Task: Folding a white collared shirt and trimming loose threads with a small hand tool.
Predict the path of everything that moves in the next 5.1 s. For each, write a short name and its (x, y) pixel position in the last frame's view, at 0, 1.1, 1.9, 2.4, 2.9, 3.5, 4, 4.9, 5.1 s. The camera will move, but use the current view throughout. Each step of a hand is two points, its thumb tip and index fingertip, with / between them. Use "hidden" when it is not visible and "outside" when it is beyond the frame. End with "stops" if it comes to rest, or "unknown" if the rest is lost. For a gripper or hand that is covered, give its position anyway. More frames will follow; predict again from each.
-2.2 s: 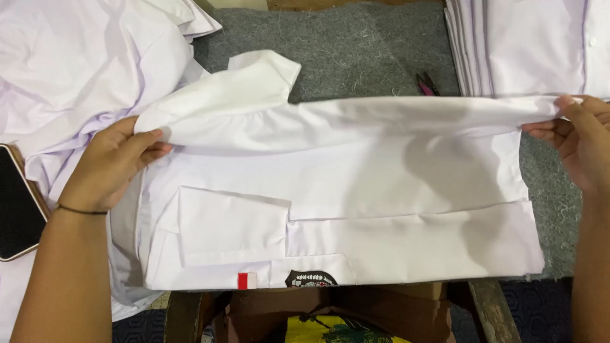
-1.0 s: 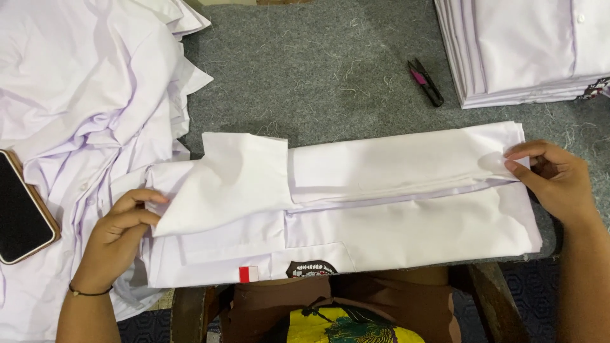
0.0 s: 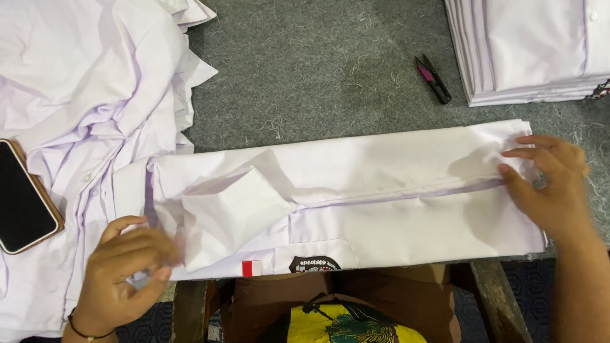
white collared shirt with badge: (338, 199) (339, 202) (340, 203) (340, 203) (337, 199) (333, 198) (334, 197) (364, 196) (362, 194)
left hand: (169, 262)/(153, 282) (239, 310)/(257, 280) (173, 169)/(162, 158) (176, 183)/(159, 193) (153, 154)/(142, 161) (165, 151)/(151, 153) (163, 143)/(150, 140) (195, 161)/(179, 165) (195, 158)/(175, 165)
right hand: (502, 167)/(506, 157) (434, 202)/(427, 189) (487, 141)/(486, 135) (517, 127)/(523, 145) (525, 134)/(537, 138) (517, 140)/(530, 149) (515, 129)/(525, 137) (541, 114)/(550, 105) (537, 119)/(551, 113)

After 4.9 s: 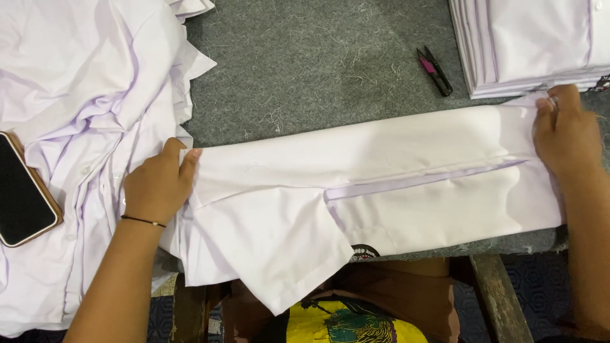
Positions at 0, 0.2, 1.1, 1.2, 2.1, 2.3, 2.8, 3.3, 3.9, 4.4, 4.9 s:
left hand: (194, 152)/(178, 157) (194, 149)/(175, 157) (274, 210)/(248, 156) (287, 222)/(278, 171) (304, 242)/(302, 192) (304, 242)/(300, 191) (299, 238)/(295, 219) (294, 235)/(299, 204) (294, 232)/(300, 195) (294, 233)/(300, 196) (251, 217)/(257, 169)
right hand: (544, 104)/(553, 95) (540, 109)/(555, 103) (396, 183)/(399, 123) (401, 180)/(396, 132) (388, 102)/(386, 62) (340, 162)/(323, 126) (262, 207)/(238, 199) (240, 194)/(211, 180) (267, 151)/(245, 133) (262, 161)/(236, 142) (263, 149)/(243, 118)

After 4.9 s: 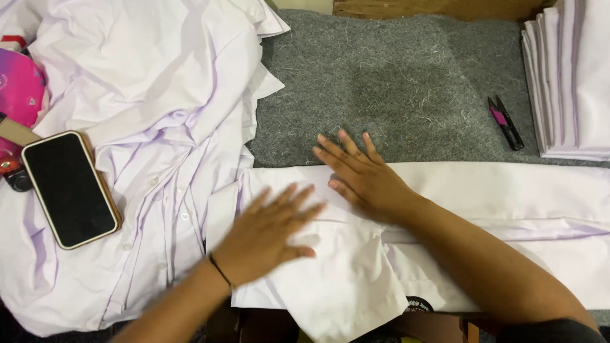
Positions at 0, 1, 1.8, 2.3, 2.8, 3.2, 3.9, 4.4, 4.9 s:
left hand: (316, 253)/(325, 203) (275, 195)/(280, 157) (348, 233)/(333, 187) (346, 234)/(338, 190) (348, 235)/(343, 191) (346, 234)/(342, 191) (366, 251)/(378, 224) (468, 272)/(474, 238) (496, 277)/(506, 239)
right hand: (332, 183)/(317, 149) (331, 185)/(319, 158) (383, 210)/(384, 172) (588, 205)/(601, 171) (486, 238)/(486, 196) outside/(607, 218) (600, 239)/(599, 234) (520, 254)/(524, 231) (587, 227)/(595, 209)

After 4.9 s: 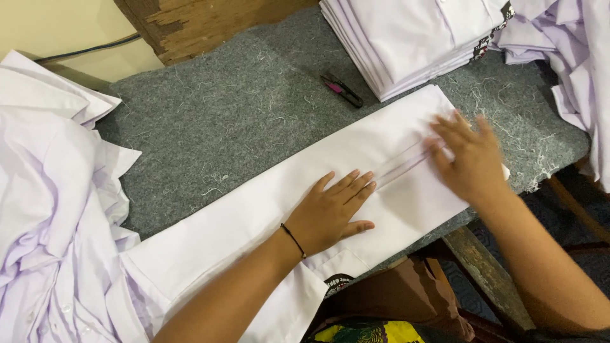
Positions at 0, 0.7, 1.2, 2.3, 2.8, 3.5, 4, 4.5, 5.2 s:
left hand: (374, 224)/(374, 186) (372, 222)/(374, 184) (372, 222)/(374, 184) (371, 220)/(374, 185) (372, 221)/(374, 186) (359, 213)/(375, 190) (278, 274)/(277, 232) (254, 281)/(239, 244) (246, 282)/(233, 247)
right hand: (427, 144)/(426, 126) (446, 109)/(455, 82) (413, 123)/(416, 92) (418, 127)/(412, 100) (414, 154)/(402, 129) (407, 167)/(395, 139) (402, 161)/(395, 131) (364, 188)/(355, 153) (279, 208)/(283, 208)

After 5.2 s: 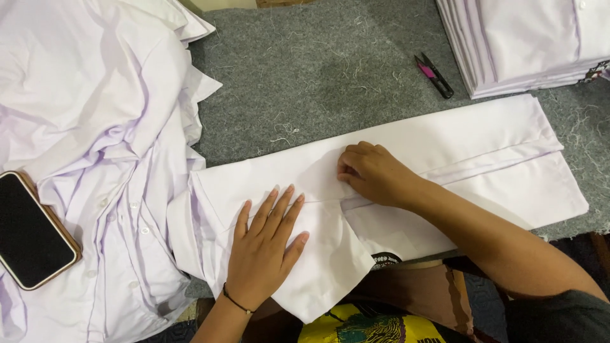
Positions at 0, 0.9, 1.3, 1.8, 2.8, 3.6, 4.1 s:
black and pink thread snips: (434, 75) (434, 75) (434, 75) (434, 75) (434, 75) (457, 90) (447, 157)
left hand: (306, 233)/(302, 197) (307, 233)/(304, 197) (308, 233)/(305, 197) (308, 233)/(305, 197) (321, 228)/(319, 188) (407, 178)/(405, 173) (405, 168)/(401, 170)
right hand: (342, 177)/(346, 178) (415, 179)/(404, 178) (413, 182)/(409, 184) (412, 172)/(416, 176) (438, 99)/(442, 105) (460, 94)/(463, 97) (436, 167)/(435, 158)

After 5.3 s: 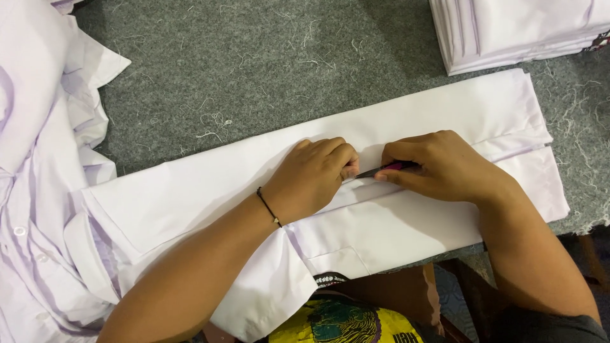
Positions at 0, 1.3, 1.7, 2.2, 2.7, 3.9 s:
black and pink thread snips: (391, 169) (394, 154) (402, 134) (392, 91) (336, 71) (336, 71)
left hand: (356, 166)/(345, 174) (317, 117)/(317, 128) (257, 83)/(226, 48) (226, 174)/(230, 162) (212, 232)/(188, 185) (211, 231)/(189, 188)
right hand: (381, 177)/(389, 172) (388, 162)/(387, 155) (394, 143)/(395, 127) (389, 103)/(394, 75) (332, 104)/(325, 74) (334, 123)/(329, 126)

